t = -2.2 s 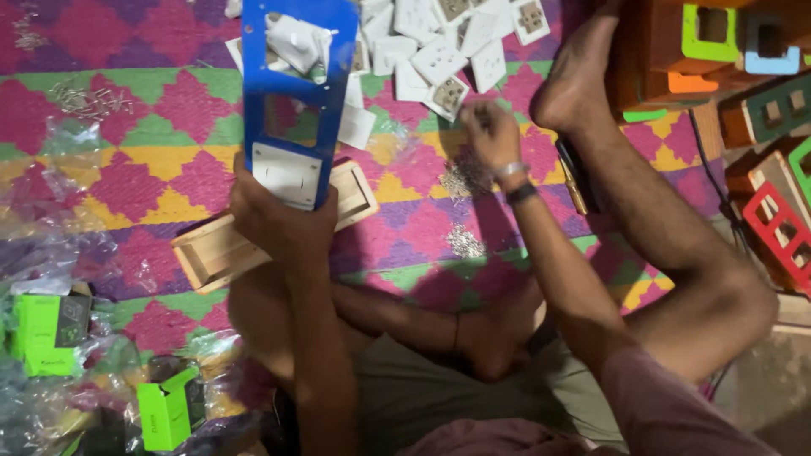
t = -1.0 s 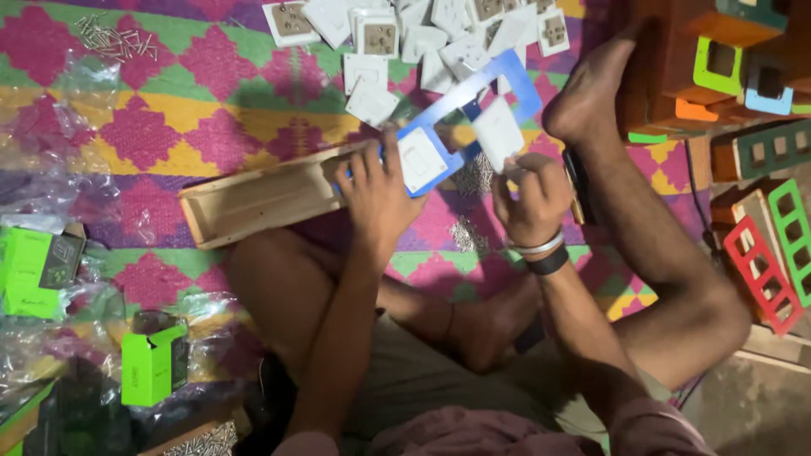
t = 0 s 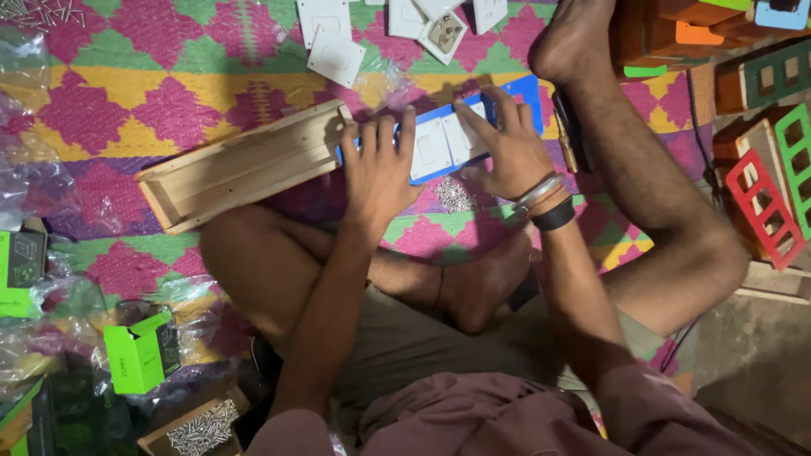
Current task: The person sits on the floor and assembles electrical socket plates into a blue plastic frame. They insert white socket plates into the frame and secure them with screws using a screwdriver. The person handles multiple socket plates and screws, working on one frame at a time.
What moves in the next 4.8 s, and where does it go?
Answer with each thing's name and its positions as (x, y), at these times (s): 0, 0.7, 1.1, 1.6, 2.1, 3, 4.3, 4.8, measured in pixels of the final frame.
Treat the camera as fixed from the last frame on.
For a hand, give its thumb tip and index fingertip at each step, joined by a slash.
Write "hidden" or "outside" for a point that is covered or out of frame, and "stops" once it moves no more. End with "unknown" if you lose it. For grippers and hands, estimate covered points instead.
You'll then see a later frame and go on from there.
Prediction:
blue plastic frame: (441, 137) (442, 129) (442, 131) (429, 123) (419, 117) (426, 128) stops
white switch plate: (466, 134) (465, 126) (469, 130) (446, 116) (435, 106) (445, 120) stops
left hand: (423, 174)/(407, 108) (422, 177)/(404, 107) (425, 177)/(405, 108) (408, 172)/(383, 106) (405, 163)/(371, 103) (408, 168)/(385, 108) (399, 170)/(379, 110) (404, 173)/(378, 113)
right hand: (466, 168)/(464, 100) (480, 147)/(473, 153) (473, 151)/(472, 171) (445, 206)/(466, 180) (455, 168)/(460, 165) (478, 167)/(477, 165) (466, 173)/(466, 179) (453, 184)/(456, 176)

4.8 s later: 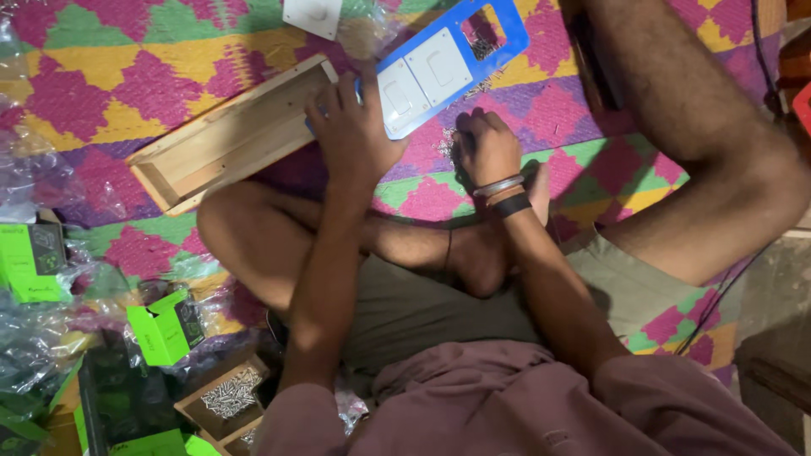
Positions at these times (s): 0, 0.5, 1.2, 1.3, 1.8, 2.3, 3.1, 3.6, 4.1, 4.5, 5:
blue plastic frame: (421, 76) (420, 74) (436, 93) (440, 97) (440, 97) (421, 64) (411, 60) (426, 69) (430, 76) (445, 94) (461, 96)
white switch plate: (440, 67) (442, 63) (459, 85) (463, 89) (462, 89) (438, 47) (428, 45) (448, 54) (453, 59) (473, 82) (487, 85)
left hand: (404, 129)/(366, 63) (406, 119)/(370, 54) (421, 134)/(392, 69) (421, 139)/(395, 72) (428, 146)/(397, 77) (413, 123)/(360, 57) (402, 116)/(354, 55) (413, 119)/(374, 54) (413, 123)/(381, 55) (422, 140)/(406, 64) (438, 148)/(421, 63)
right hand: (461, 135)/(463, 127) (469, 125)/(472, 108) (500, 110)/(497, 103) (499, 108)/(497, 102) (494, 103)/(496, 98) (518, 72)/(517, 76) (512, 69)/(505, 60) (518, 72)/(521, 65) (537, 65)/(528, 65) (516, 67)/(510, 63) (523, 41)/(519, 43)

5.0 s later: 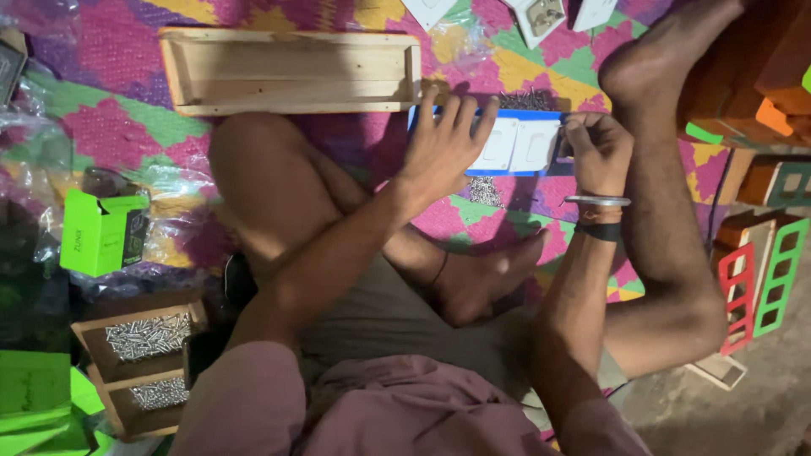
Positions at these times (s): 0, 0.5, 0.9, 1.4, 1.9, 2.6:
blue plastic frame: (507, 142) (513, 138) (523, 119) (501, 183) (466, 220) (465, 211)
white switch plate: (533, 144) (541, 140) (556, 123) (516, 178) (479, 212) (472, 205)
left hand: (461, 176)/(491, 97) (474, 158)/(496, 98) (491, 148)/(507, 74) (472, 245)/(441, 175) (443, 286)/(404, 228) (218, 342)/(229, 296)
right hand: (570, 122)/(567, 123) (591, 115)/(601, 119) (614, 119)/(615, 133) (547, 168)/(533, 186) (552, 179)/(529, 201) (548, 188)/(522, 221)

